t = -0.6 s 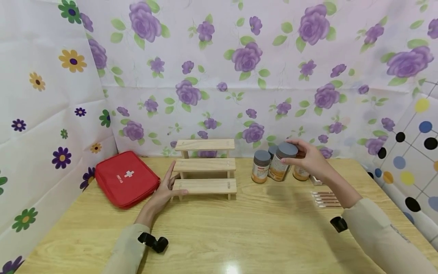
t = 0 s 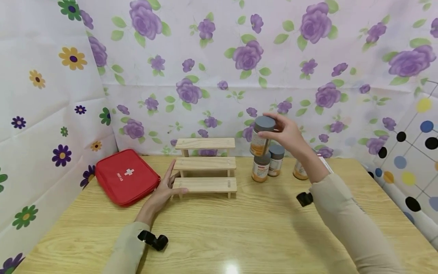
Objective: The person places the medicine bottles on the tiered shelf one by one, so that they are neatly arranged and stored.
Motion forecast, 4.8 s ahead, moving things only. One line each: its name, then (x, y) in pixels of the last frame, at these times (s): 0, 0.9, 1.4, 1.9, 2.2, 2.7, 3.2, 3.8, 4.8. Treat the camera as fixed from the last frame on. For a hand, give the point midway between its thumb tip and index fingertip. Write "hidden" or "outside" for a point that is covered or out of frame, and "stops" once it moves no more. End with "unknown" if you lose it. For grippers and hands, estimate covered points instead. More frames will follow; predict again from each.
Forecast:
medicine bottle with gray cap: (261, 136) (213, 127) (195, 127) (191, 131) stops
right hand: (257, 123) (208, 113) (191, 114) (185, 117) (186, 117) (189, 118) (202, 127) (232, 139) (280, 133)

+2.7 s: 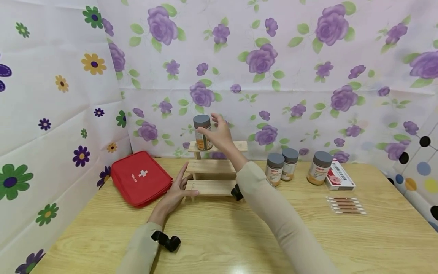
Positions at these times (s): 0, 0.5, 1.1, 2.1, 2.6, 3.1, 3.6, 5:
right hand: (203, 121) (216, 130) (246, 142) (294, 137) (317, 137) (320, 146) (316, 154) (315, 152)

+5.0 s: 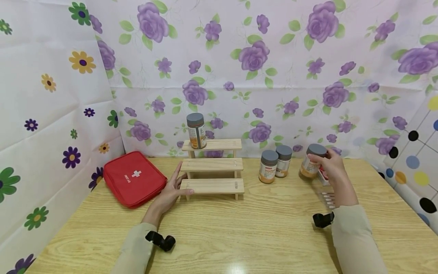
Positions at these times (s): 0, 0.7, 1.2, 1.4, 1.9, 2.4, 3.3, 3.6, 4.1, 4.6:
medicine bottle with gray cap: (313, 161) (312, 153) (307, 147) (304, 144) (289, 140) (275, 136) (239, 129) (234, 129) (231, 129) (227, 130)
right hand: (308, 148) (309, 138) (305, 132) (300, 130) (286, 127) (272, 124) (237, 116) (231, 116) unknown

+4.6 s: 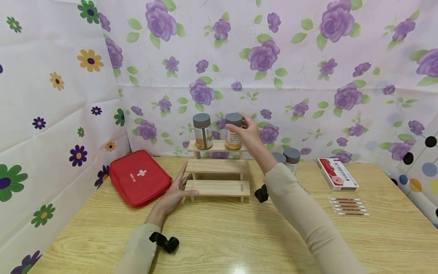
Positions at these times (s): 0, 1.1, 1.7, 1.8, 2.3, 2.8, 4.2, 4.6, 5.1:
right hand: (230, 118) (237, 119) (254, 129) (258, 131) (278, 138) (290, 140) (289, 150) stops

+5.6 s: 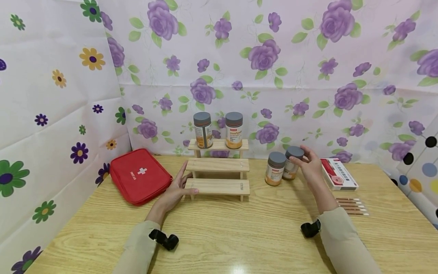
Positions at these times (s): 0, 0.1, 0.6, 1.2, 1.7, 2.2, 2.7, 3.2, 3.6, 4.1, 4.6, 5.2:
medicine bottle with gray cap: (292, 163) (294, 162) (298, 157) (308, 147) (295, 144) (250, 150) (216, 151) (206, 151) stops
right hand: (292, 150) (293, 149) (301, 145) (310, 134) (296, 130) (250, 136) (215, 138) (204, 138) (202, 138) (207, 138) (239, 143) (270, 142)

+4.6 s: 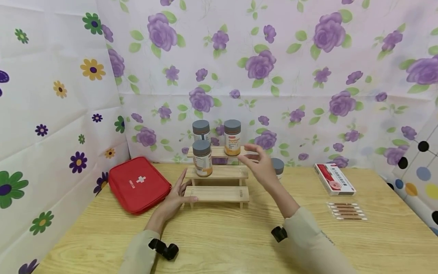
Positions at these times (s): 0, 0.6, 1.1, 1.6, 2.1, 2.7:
right hand: (238, 150) (268, 149) (275, 153) (271, 161) (269, 164) unknown

